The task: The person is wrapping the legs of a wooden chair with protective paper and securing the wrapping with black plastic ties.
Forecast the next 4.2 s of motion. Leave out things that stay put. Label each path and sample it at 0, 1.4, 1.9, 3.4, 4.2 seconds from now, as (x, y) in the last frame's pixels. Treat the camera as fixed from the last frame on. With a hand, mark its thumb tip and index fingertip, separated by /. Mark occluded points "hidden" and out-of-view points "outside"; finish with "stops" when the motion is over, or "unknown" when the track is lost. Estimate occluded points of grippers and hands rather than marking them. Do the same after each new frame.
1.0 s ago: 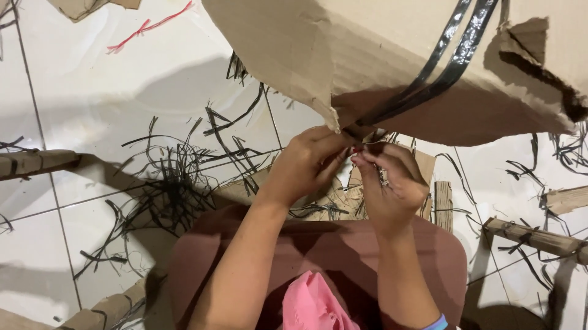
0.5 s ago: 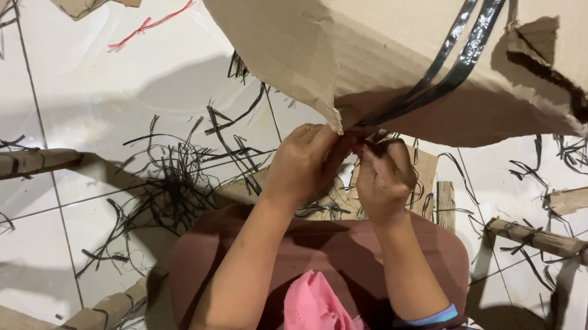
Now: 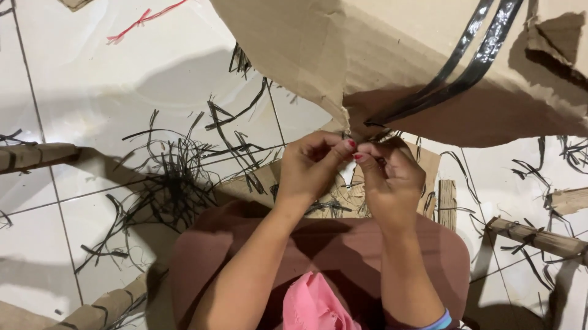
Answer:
black plastic tie: (384, 118) (380, 123) (380, 124) (383, 127) (380, 131)
left hand: (357, 143)/(352, 146) (359, 160)/(349, 164) (365, 160)/(372, 170) (347, 148)/(348, 156) (353, 155)/(344, 155)
right hand: (359, 153)/(360, 153) (376, 143)/(379, 133) (371, 146)/(379, 133) (336, 146)/(360, 137) (359, 157)/(385, 150)

